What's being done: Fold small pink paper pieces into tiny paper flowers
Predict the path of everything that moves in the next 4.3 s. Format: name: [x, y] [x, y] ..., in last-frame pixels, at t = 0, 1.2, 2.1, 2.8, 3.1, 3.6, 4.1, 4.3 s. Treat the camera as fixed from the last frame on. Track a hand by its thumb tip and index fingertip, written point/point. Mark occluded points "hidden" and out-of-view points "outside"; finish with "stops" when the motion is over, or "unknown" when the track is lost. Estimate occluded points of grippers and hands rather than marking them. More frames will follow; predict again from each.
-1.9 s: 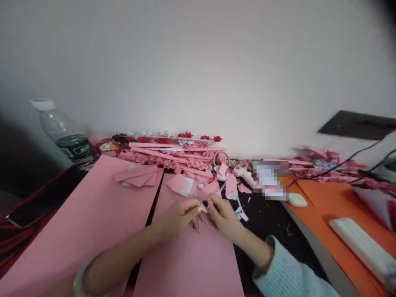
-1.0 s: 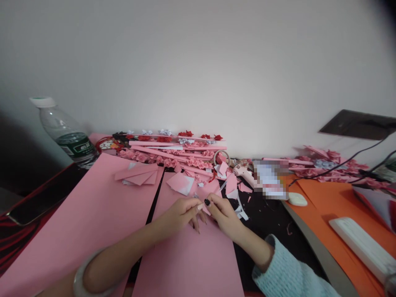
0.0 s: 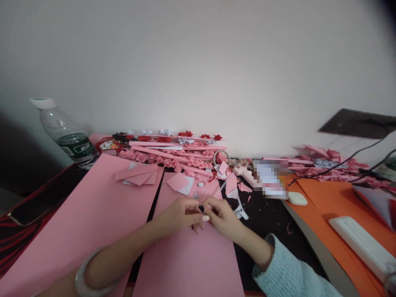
small folded pink paper piece: [202, 211] [202, 199] [200, 202] stops
left hand: [207, 216]/[204, 220] [200, 201]/[199, 207] [201, 200]/[200, 209] [199, 197]/[201, 206] [198, 197]/[201, 204] [198, 196]/[200, 206] [201, 202]/[202, 208] [202, 203]/[202, 207]
right hand: [201, 207]/[205, 216] [212, 197]/[210, 196] [209, 200]/[208, 198] [207, 198]/[209, 201] [208, 198]/[209, 200] [208, 198]/[209, 201] stops

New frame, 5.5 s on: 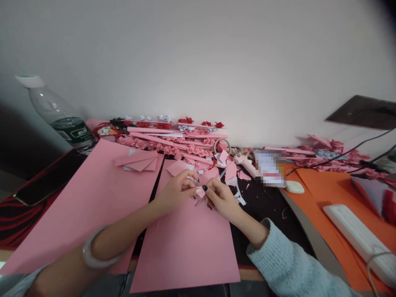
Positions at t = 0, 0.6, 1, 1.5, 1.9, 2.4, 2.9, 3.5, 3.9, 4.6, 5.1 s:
left hand: [201, 189]/[196, 182] [201, 193]/[200, 182] [200, 191]/[198, 180] [201, 193]/[200, 182] [201, 190]/[203, 180] [199, 185]/[199, 175] [197, 183]/[198, 173] [201, 190]/[201, 176] [204, 198]/[203, 185] [202, 195]/[199, 185] [201, 193]/[199, 180]
right hand: [205, 187]/[207, 195] [210, 187]/[202, 180] [208, 190]/[196, 183] [205, 190]/[200, 188] [205, 188]/[202, 186] [205, 191]/[198, 184] [204, 193]/[197, 185] [209, 185]/[206, 183] [206, 191]/[211, 202] [206, 190]/[207, 197] [206, 188]/[196, 183]

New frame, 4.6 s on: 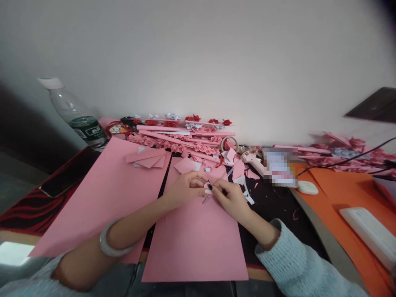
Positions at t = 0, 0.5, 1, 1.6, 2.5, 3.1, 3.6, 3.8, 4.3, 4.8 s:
left hand: [210, 192]/[206, 183] [209, 191]/[207, 178] [207, 192]/[207, 177] [211, 192]/[209, 177] [213, 196]/[210, 193] [208, 184]/[208, 183] [209, 184]/[209, 183] [210, 185]/[209, 184] [211, 188]/[210, 191] [211, 191]/[211, 197]
right hand: [214, 188]/[214, 195] [214, 186]/[203, 181] [213, 187]/[204, 185] [218, 185]/[205, 189] [213, 189]/[214, 199] [219, 182]/[213, 180] [219, 181]/[212, 180] [219, 182]/[212, 181] [213, 184]/[211, 183] [213, 186]/[216, 193]

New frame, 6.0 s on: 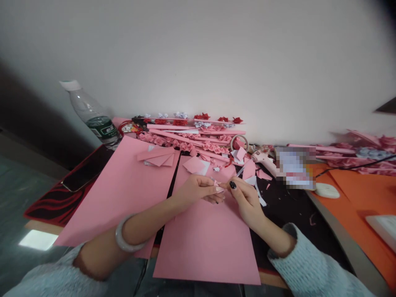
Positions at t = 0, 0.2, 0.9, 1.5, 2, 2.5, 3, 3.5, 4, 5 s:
small folded pink paper piece: [218, 186] [219, 186] [218, 191] [219, 191] [218, 191] [219, 192] [218, 195] [218, 188] [219, 189] [218, 185]
left hand: [223, 188]/[221, 193] [223, 190]/[222, 193] [222, 192]/[214, 202] [220, 190]/[213, 202] [222, 192]/[216, 201] [221, 194]/[215, 203] [222, 198]/[220, 201] [216, 190]/[216, 196] [218, 196]/[221, 190] [219, 183]/[222, 189]
right hand: [232, 184]/[231, 199] [233, 184]/[232, 201] [225, 188]/[227, 190] [226, 186]/[227, 191] [221, 189]/[223, 191] [223, 188]/[224, 195] [221, 191]/[222, 199] [230, 184]/[230, 191] [223, 191]/[224, 193] [228, 188]/[218, 182]

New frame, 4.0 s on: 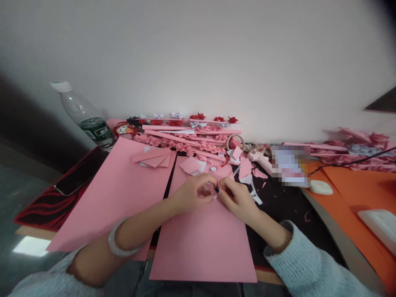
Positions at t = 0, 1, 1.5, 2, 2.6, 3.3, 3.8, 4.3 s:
left hand: [214, 196]/[217, 190] [216, 183]/[218, 189] [213, 180]/[216, 184] [212, 185]/[217, 185] [212, 191]/[222, 187] [212, 190]/[221, 184] [214, 191]/[220, 192] [213, 186]/[218, 179]
right hand: [220, 190]/[221, 193] [224, 188]/[215, 182] [222, 192]/[212, 179] [222, 188]/[219, 180] [219, 191]/[221, 185] [218, 191]/[221, 186] [218, 191]/[218, 196] [222, 186]/[221, 193]

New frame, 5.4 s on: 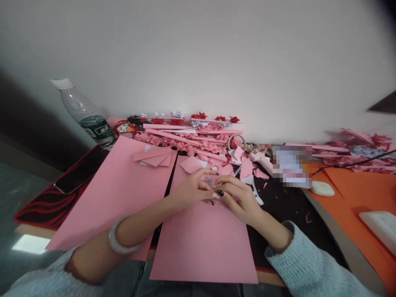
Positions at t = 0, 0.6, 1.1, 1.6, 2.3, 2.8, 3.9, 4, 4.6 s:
small folded pink paper piece: [216, 193] [215, 189] [215, 191] [218, 186] [220, 186] [218, 186] [216, 183] stops
left hand: [220, 196]/[217, 175] [219, 190]/[217, 174] [217, 193]/[218, 187] [212, 190]/[219, 189] [216, 192]/[223, 186] [214, 187]/[218, 188] [214, 183]/[217, 185] [214, 183]/[217, 184] [214, 186]/[219, 187]
right hand: [223, 191]/[214, 193] [225, 180]/[220, 183] [220, 187]/[220, 195] [231, 181]/[228, 189] [225, 184]/[226, 196] [226, 183]/[225, 191] [221, 186]/[220, 183] [221, 185]/[220, 182] [223, 185]/[225, 183]

